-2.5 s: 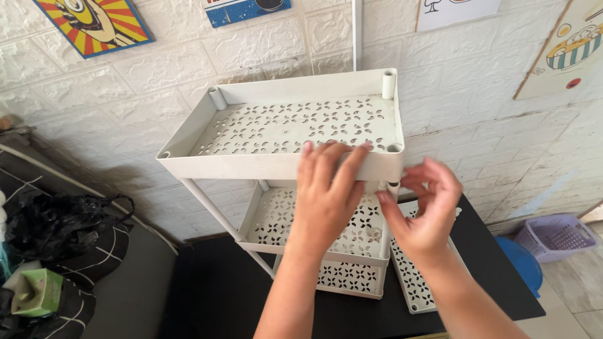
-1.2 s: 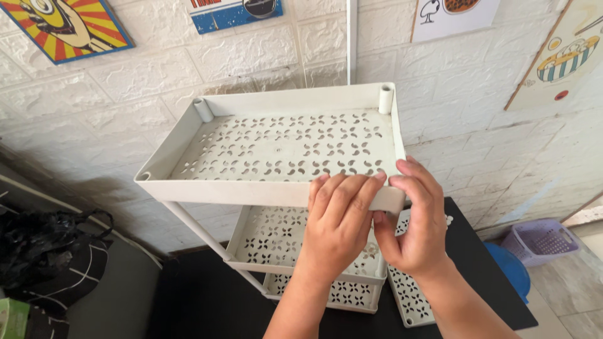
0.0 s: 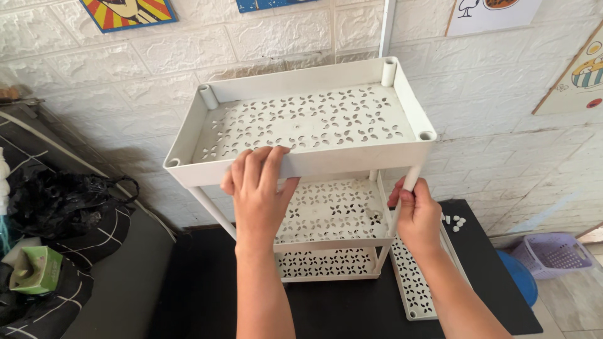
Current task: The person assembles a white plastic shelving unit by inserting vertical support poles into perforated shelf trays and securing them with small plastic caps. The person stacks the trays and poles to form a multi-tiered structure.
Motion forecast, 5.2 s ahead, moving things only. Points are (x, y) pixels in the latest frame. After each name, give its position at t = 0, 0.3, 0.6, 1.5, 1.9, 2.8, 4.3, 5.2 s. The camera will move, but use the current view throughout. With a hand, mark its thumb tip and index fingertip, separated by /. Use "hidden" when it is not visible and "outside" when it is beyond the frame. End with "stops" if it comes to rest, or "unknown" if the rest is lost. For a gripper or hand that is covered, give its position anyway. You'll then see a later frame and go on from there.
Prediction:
white three-tier shelving unit: (316, 179) (310, 186) (312, 185) (308, 198) stops
white plastic pole: hidden hidden hidden (457, 266) (457, 266) (451, 262) (507, 225) (515, 239)
left hand: (293, 179)/(282, 149) (291, 186)/(282, 155) (294, 182)/(284, 151) (380, 290)/(385, 292) (411, 332)/(420, 332) outside/(420, 332) (423, 296)/(413, 286) (424, 313)/(418, 303)
right hand: (404, 187)/(399, 186) (403, 189)/(397, 188) (405, 189)/(400, 188) (467, 246)/(460, 241) (494, 304)/(493, 300) (447, 310)/(452, 302) (471, 264)/(469, 257) (467, 277)/(466, 263)

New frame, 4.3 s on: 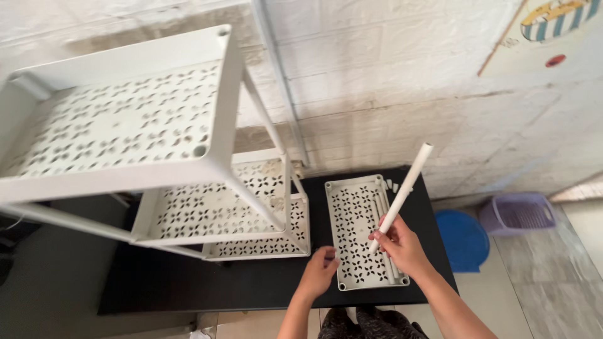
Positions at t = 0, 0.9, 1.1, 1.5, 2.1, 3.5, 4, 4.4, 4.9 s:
white three-tier shelving unit: (184, 169) (184, 169) (184, 169) (184, 169) (165, 163) (204, 177) stops
white plastic pole: (400, 198) (390, 216) (371, 204) (262, 149) (181, 6) (441, 241) (427, 228) (385, 229) (379, 232)
white plastic pole: (383, 235) (383, 235) (383, 235) (383, 235) (383, 235) (383, 235) (395, 243) hidden hidden
white plastic pole: (388, 234) (388, 234) (388, 234) (388, 234) (388, 234) (388, 234) (402, 240) hidden hidden
white plastic pole: (394, 232) (394, 232) (394, 232) (394, 232) (394, 232) (394, 232) (408, 239) hidden hidden
left hand: (338, 261)/(334, 251) (323, 280)/(323, 270) (290, 270)/(294, 257) (200, 201)/(181, 171) (217, 154)/(179, 117) (348, 278)/(340, 278) (366, 280)/(358, 274) (371, 291)/(363, 287) (376, 298)/(361, 290)
right hand: (375, 234)/(377, 227) (363, 248)/(365, 234) (343, 239)/(343, 229) (281, 162)/(281, 144) (178, 77)/(192, 77) (408, 268)/(409, 267) (420, 265)/(418, 266) (400, 261)/(410, 257) (382, 262)/(400, 252)

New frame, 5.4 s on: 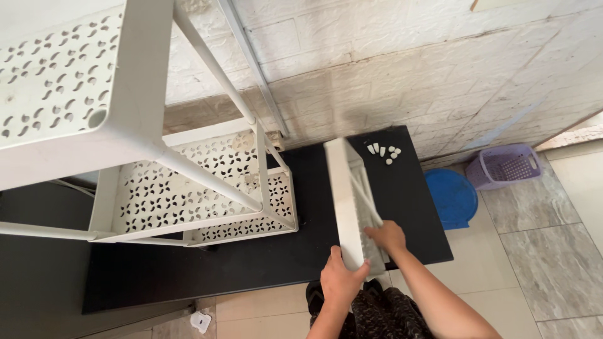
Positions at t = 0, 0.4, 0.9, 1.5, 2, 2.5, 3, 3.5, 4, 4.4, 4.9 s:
white perforated shelf tray: (352, 205) (339, 210) (340, 217) (343, 216) (347, 223) (366, 233) (390, 278) (350, 283) (356, 269) (354, 274) (356, 285)
white plastic pole: (366, 200) (377, 185) (359, 185) (376, 174) (369, 177) (372, 187) (400, 225) (369, 215) (410, 222) (406, 241) (387, 284)
left hand: (367, 262)/(342, 254) (365, 262)/(329, 242) (379, 270)/(342, 239) (384, 268)/(345, 235) (391, 281)/(350, 246) (330, 254)/(325, 236) (345, 266)/(339, 220) (319, 251)/(312, 241) (311, 235)/(307, 221) (315, 242)/(310, 229) (320, 240)/(311, 228)
right hand: (366, 230)/(375, 233) (380, 220)/(392, 220) (368, 211)/(380, 199) (374, 204)/(380, 208) (363, 212)/(362, 220) (379, 232)/(380, 230) (416, 264)/(411, 252) (402, 259)/(404, 240) (352, 235)/(351, 229) (332, 242)/(338, 233) (309, 270)/(320, 259)

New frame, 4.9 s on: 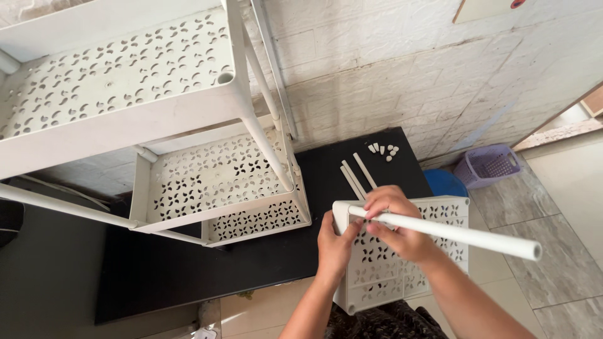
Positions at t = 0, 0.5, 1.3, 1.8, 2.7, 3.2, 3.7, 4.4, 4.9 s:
white perforated shelf tray: (400, 252) (422, 256) (324, 246) (307, 260) (329, 242) (349, 226) (336, 216) (326, 208) (336, 209)
white plastic pole: (443, 231) (417, 238) (415, 251) (404, 268) (412, 240) (432, 202) (407, 163) (390, 154) (400, 154)
white plastic pole: (352, 185) (352, 185) (352, 185) (352, 185) (352, 185) (352, 185) (352, 185) (364, 201) (391, 248)
left hand: (359, 220)/(347, 211) (361, 221)/(344, 210) (315, 224)/(285, 211) (336, 237)/(308, 219) (364, 223)/(348, 196) (344, 257)/(328, 251) (335, 236)/(332, 239) (323, 236)/(323, 239) (328, 235)/(324, 214)
right hand: (372, 229)/(376, 222) (377, 207)/(377, 229) (361, 251)/(364, 241) (392, 251)/(385, 228) (373, 218)/(376, 220) (375, 188)/(375, 181) (380, 233)/(381, 230) (371, 237)/(369, 231) (421, 263)/(418, 266)

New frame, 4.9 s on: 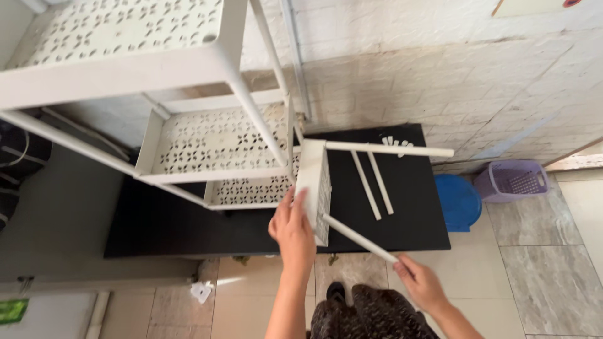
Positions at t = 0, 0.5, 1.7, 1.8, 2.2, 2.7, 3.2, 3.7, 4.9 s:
white perforated shelf tray: (315, 191) (315, 195) (311, 196) (311, 197) (313, 196) (330, 205) (323, 216) (314, 205) (326, 207)
white plastic pole: (389, 149) (387, 153) (389, 156) (389, 158) (392, 163) (414, 171) (386, 184) (371, 161) (382, 181)
white plastic pole: (362, 240) (363, 251) (380, 244) (380, 247) (376, 256) (422, 217) (400, 183) (383, 154) (389, 160)
white plastic pole: (366, 184) (366, 184) (366, 184) (366, 184) (366, 184) (366, 184) (366, 184) (358, 185) (382, 231)
left hand: (302, 215)/(302, 194) (299, 217)/(306, 197) (291, 208)/(286, 194) (292, 211)/(288, 196) (293, 209)/(289, 194) (316, 269)/(291, 239) (320, 271)/(305, 256) (319, 260)/(301, 249) (328, 261)/(305, 237)
right hand: (396, 264)/(394, 266) (399, 268)/(400, 269) (329, 237)/(340, 232) (328, 237)/(341, 237) (326, 237)/(338, 241) (374, 190)/(380, 200) (367, 179)/(367, 173) (362, 216)/(370, 210) (380, 277)/(379, 269)

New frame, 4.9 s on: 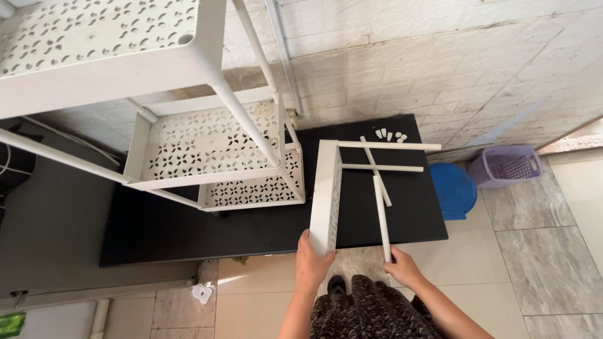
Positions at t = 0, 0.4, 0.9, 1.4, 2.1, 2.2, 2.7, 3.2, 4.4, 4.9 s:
white perforated shelf tray: (326, 198) (326, 205) (332, 230) (325, 239) (323, 237) (322, 236) (323, 238) (326, 236) (334, 237) (332, 211)
white plastic pole: (382, 168) (381, 167) (411, 217) (403, 247) (401, 246) (399, 245) (398, 250) (391, 248) (398, 238) (398, 231)
white plastic pole: (389, 146) (388, 142) (416, 161) (404, 184) (403, 182) (401, 181) (395, 186) (395, 185) (400, 179) (396, 172)
white plastic pole: (383, 218) (377, 211) (427, 191) (373, 200) (368, 216) (371, 210) (403, 207) (415, 216) (425, 197) (410, 153)
left hand: (331, 251)/(306, 229) (335, 267)/(317, 256) (324, 248)/(308, 230) (327, 223)/(308, 203) (315, 217)/(291, 194) (313, 217)/(291, 195) (320, 223)/(289, 195) (333, 224)/(302, 194) (344, 232)/(307, 199) (340, 203)/(302, 171)
right hand: (383, 264)/(382, 256) (379, 258)/(380, 253) (399, 252)/(400, 243) (395, 245)/(392, 245) (416, 236)/(412, 227) (426, 224)/(423, 215) (404, 213)/(405, 205) (347, 207)/(361, 210) (349, 210)/(348, 194) (403, 201)/(405, 203)

